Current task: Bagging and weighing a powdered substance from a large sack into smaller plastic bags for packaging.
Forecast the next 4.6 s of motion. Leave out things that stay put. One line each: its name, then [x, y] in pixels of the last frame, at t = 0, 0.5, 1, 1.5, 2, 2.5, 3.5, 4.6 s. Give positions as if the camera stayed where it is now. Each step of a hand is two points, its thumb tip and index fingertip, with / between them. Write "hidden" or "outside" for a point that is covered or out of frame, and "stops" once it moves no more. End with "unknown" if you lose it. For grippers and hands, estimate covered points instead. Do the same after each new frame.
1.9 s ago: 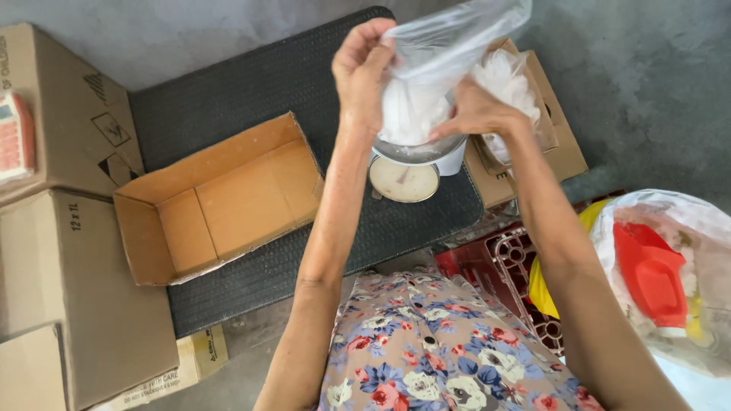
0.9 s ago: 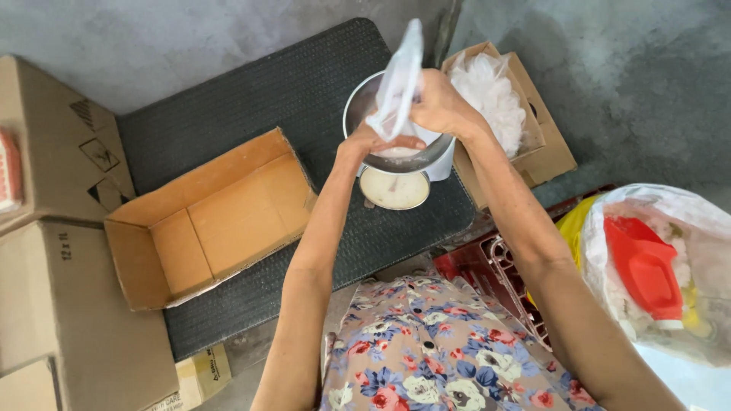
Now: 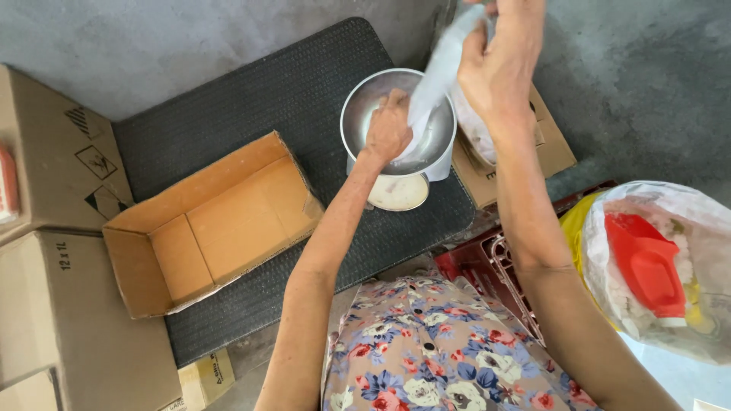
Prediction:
clear plastic bag of white powder: [418, 114] [408, 129] [408, 127] [415, 135] [408, 129] [445, 91] [405, 141] [408, 139]
left hand: [404, 125]/[408, 102] [408, 119]/[413, 105] [408, 121]/[405, 112] [419, 136]/[413, 106] [411, 116]/[404, 113] [420, 83]/[423, 77] [391, 117]/[400, 114] [394, 125]/[399, 124]
right hand: [473, 24]/[471, 6] [448, 126]/[444, 119] [445, 79]/[440, 90] [424, 78]/[415, 91] [455, 76]/[445, 87] [412, 165]/[409, 178] [421, 109]/[423, 124] [418, 105]/[423, 101]

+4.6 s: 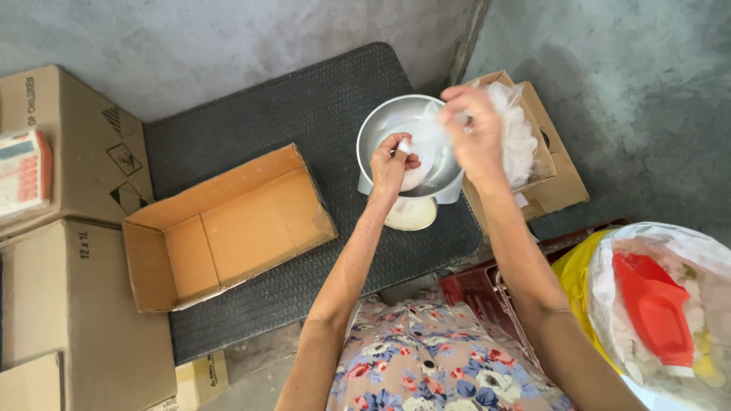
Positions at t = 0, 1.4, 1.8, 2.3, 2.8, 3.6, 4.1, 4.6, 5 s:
clear plastic bag of white powder: [420, 154] [416, 148] [414, 152] [412, 150] [425, 163] [415, 172] [367, 149] [232, 222] [187, 242]
left hand: [407, 139]/[413, 138] [417, 148]/[419, 143] [412, 148]/[417, 144] [414, 150]/[412, 148] [424, 160]/[421, 153] [398, 158]/[398, 157] [329, 167]/[309, 136] [211, 205]/[224, 202] [181, 235]/[184, 228]
right hand: [433, 122]/[438, 119] [427, 141]/[430, 139] [425, 148]/[425, 143] [423, 155]/[428, 154] [427, 142]/[427, 143] [425, 156]/[414, 153] [379, 114]/[390, 124] [242, 205]/[245, 201] [201, 220]/[207, 224]

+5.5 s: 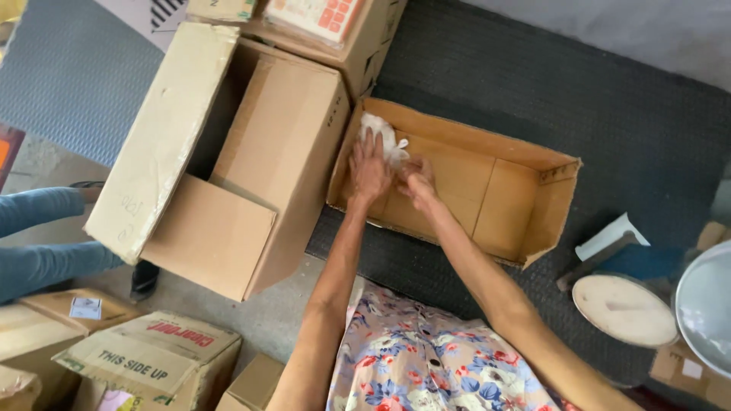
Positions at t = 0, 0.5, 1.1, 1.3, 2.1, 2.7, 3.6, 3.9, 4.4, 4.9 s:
clear plastic bag of white powder: [380, 139] [375, 148] [384, 169] stops
left hand: [389, 162]/[375, 133] [391, 187]/[371, 150] [572, 278]/[578, 275] [649, 351]/[664, 346] [708, 395]/[726, 397] outside [703, 363]/[720, 348] [727, 369]/outside [709, 347]/[728, 334] [697, 341]/[720, 333]
right hand: [405, 170]/[409, 158] [420, 202]/[417, 194] outside/[726, 366] outside outside outside outside outside outside outside

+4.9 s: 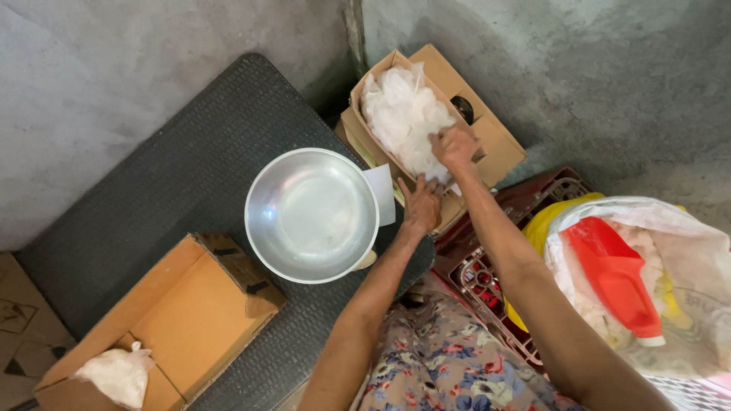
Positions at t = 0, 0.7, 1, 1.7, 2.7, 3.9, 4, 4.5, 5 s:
thin clear plastic bag: [434, 128] [478, 122] [490, 161] [466, 245] [459, 366] [440, 349] [444, 346] [466, 321] [444, 334]
left hand: [434, 207]/[439, 186] [435, 210]/[440, 187] [456, 197]/[450, 178] [429, 254]/[432, 240] [458, 363]/[458, 330] [439, 333]/[439, 325] [433, 332]/[432, 321] [429, 324]/[434, 320] [418, 294]/[424, 297]
right hand: [426, 143]/[436, 142] [496, 116]/[495, 112] [526, 144]/[522, 138] [512, 230]/[517, 221] [493, 347]/[488, 349] [492, 336]/[489, 339] [499, 335]/[492, 334] [513, 304]/[506, 302] [469, 352]/[464, 345]

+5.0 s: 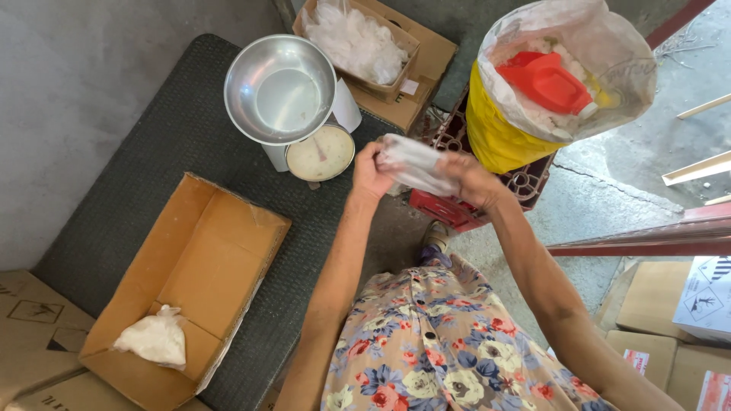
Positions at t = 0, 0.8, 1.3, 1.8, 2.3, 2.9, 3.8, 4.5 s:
thin clear plastic bag: [416, 164] [420, 168] [444, 147] [468, 71] outside outside [513, 4] [506, 8]
red plastic scoop: [545, 82] [545, 82] [545, 82] [545, 82] [584, 70] [585, 99] [554, 83] [537, 70]
left hand: [381, 143]/[387, 142] [392, 153]/[399, 152] [414, 152]/[421, 140] [452, 79]/[442, 70] outside [535, 31]/outside [526, 39]/outside [521, 37]/outside
right hand: [439, 166]/[435, 164] [448, 157]/[447, 160] [483, 139]/[484, 122] [547, 85]/[554, 62] [596, 76]/[617, 49] [605, 98]/[609, 98] [563, 84]/[574, 78] [549, 71]/[560, 62]

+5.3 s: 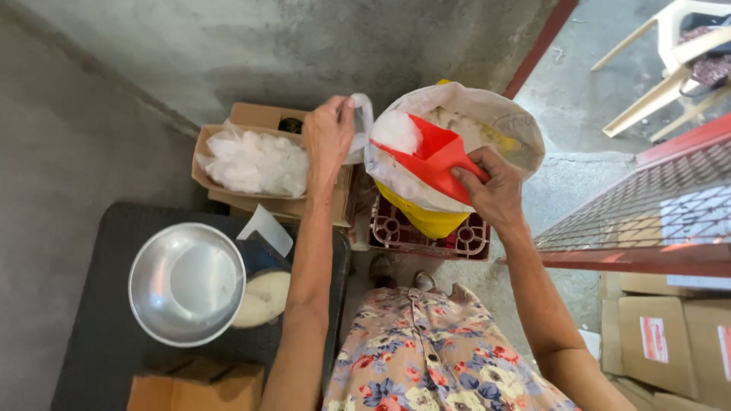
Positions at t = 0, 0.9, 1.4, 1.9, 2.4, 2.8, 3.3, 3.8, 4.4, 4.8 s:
thin clear plastic bag: [356, 126] [114, 297] [149, 316] [144, 324] [149, 321] [159, 317] [165, 303] [184, 284] stops
red plastic scoop: [432, 156] [211, 260] [179, 286] [145, 299] [153, 283] [144, 297] [157, 297] [234, 226] [460, 143] [453, 125]
left hand: [351, 99]/[348, 100] [127, 312]/[124, 290] [110, 327]/[116, 312] [96, 339]/[105, 324] [101, 334]/[113, 320] [107, 326]/[116, 312] [130, 313]/[132, 300] [124, 314]/[84, 315] [384, 181]/[371, 152] [379, 138]/[359, 121]
right hand: [457, 170]/[466, 166] [223, 268]/[230, 255] [180, 293]/[168, 280] [141, 303]/[122, 304] [146, 287]/[133, 285] [148, 304]/[137, 297] [153, 299]/[139, 294] [262, 227]/[269, 217] [475, 145]/[485, 129] [458, 130]/[458, 128]

